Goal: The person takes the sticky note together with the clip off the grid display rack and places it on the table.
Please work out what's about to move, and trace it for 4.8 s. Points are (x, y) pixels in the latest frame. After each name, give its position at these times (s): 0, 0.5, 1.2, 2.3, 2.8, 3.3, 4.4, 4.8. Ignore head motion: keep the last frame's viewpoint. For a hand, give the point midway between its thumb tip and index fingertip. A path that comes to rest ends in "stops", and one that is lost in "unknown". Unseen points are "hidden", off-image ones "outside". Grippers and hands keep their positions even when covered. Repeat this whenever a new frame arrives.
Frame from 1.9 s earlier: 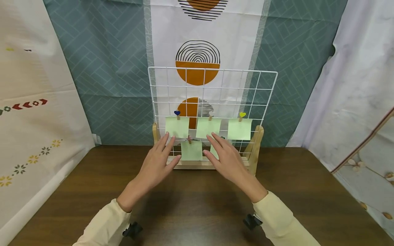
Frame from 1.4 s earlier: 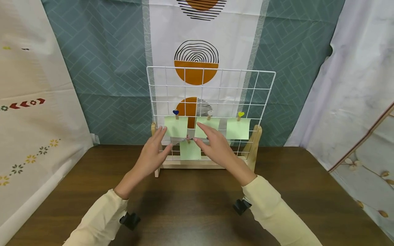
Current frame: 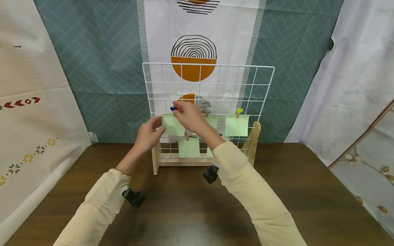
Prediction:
light green sticky note: (173, 125) (174, 125) (173, 125) (173, 126) (171, 131) (168, 141) (160, 166) (154, 171)
wooden clip with blue heart: (174, 111) (173, 111) (173, 110) (173, 106) (181, 113) (193, 125) (225, 150) (237, 158)
left hand: (161, 122) (159, 124) (160, 124) (159, 126) (157, 132) (155, 143) (148, 168) (141, 173)
right hand: (171, 107) (169, 107) (169, 109) (169, 104) (177, 111) (190, 123) (222, 149) (235, 155)

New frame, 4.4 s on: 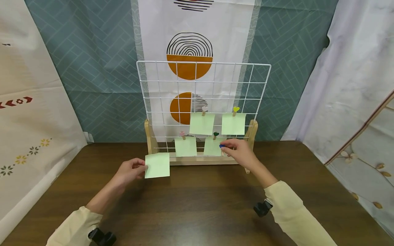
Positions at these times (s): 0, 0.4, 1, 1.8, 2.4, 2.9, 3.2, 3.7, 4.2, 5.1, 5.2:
light green sticky note: (157, 165) (149, 172) (140, 182) (136, 189) (134, 191) (131, 193) stops
wooden clip with blue heart: (222, 148) (234, 156) (247, 167) (256, 177) stops
left hand: (145, 167) (138, 173) (128, 179) (124, 186) (123, 187) (122, 185) (120, 184) (124, 175) (134, 165) (157, 145) (160, 144)
right hand: (219, 147) (232, 154) (245, 165) (254, 175) (255, 176) (256, 175) (257, 171) (255, 159) (249, 150) (230, 127) (228, 124)

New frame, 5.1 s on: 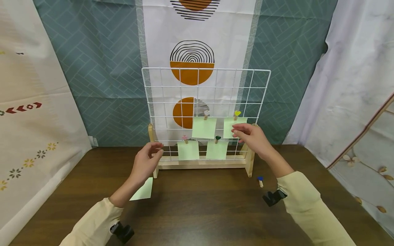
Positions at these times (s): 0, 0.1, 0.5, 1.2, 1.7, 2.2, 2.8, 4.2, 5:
light green sticky note: (204, 128) (204, 128) (204, 128) (204, 128) (204, 128) (205, 128) (204, 128) (204, 132) (198, 147)
wooden clip with white heart: (206, 115) (206, 115) (206, 115) (206, 115) (206, 114) (206, 114) (205, 116) (207, 112) (221, 122)
left hand: (160, 148) (163, 146) (174, 139) (189, 126) (192, 125) (193, 124) (193, 124) (192, 130) (185, 146)
right hand: (231, 130) (230, 127) (221, 120) (209, 112) (205, 110) (202, 111) (202, 115) (203, 111) (219, 121)

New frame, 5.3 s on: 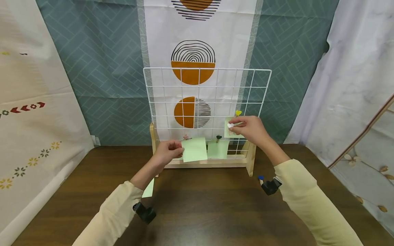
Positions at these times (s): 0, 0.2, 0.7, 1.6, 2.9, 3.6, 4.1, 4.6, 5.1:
light green sticky note: (195, 150) (192, 154) (183, 165) (175, 177) (165, 183) stops
wooden clip with white heart: (230, 128) (234, 130) (245, 137) (264, 161) (268, 178) stops
left hand: (181, 150) (179, 154) (171, 165) (161, 177) (154, 183) (152, 184) (151, 183) (149, 182) (149, 180)
right hand: (228, 126) (233, 129) (244, 135) (261, 158) (266, 177) (264, 179) (265, 179) (266, 177) (266, 174)

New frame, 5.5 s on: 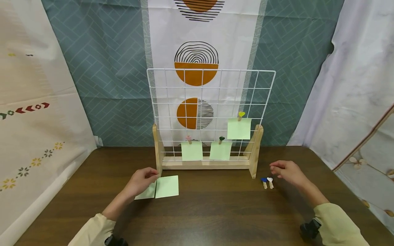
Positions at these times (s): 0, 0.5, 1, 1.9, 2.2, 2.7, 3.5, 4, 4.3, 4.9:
left hand: (157, 177) (180, 169) (197, 156) (220, 131) (223, 128) (228, 129) (227, 129) (227, 129) (228, 130) (229, 132)
right hand: (269, 168) (265, 155) (261, 138) (245, 114) (242, 111) (238, 112) (238, 113) (238, 112) stops

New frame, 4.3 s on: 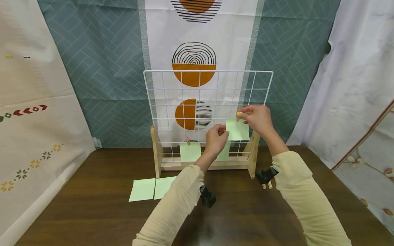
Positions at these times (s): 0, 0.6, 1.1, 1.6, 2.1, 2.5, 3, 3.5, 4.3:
light green sticky note: (238, 129) (239, 131) (238, 146) (231, 150) (217, 160) (207, 172) (198, 178) (190, 182) (188, 185)
wooden clip with yellow heart: (238, 115) (240, 112) (238, 116) (242, 123) (244, 135) (248, 146) (256, 157) (266, 166) (274, 178)
left hand: (226, 130) (227, 133) (225, 144) (217, 154) (204, 163) (196, 174) (186, 180) (179, 184) (176, 185)
right hand: (237, 113) (237, 110) (236, 115) (240, 121) (243, 133) (246, 144) (254, 154) (264, 164) (272, 177)

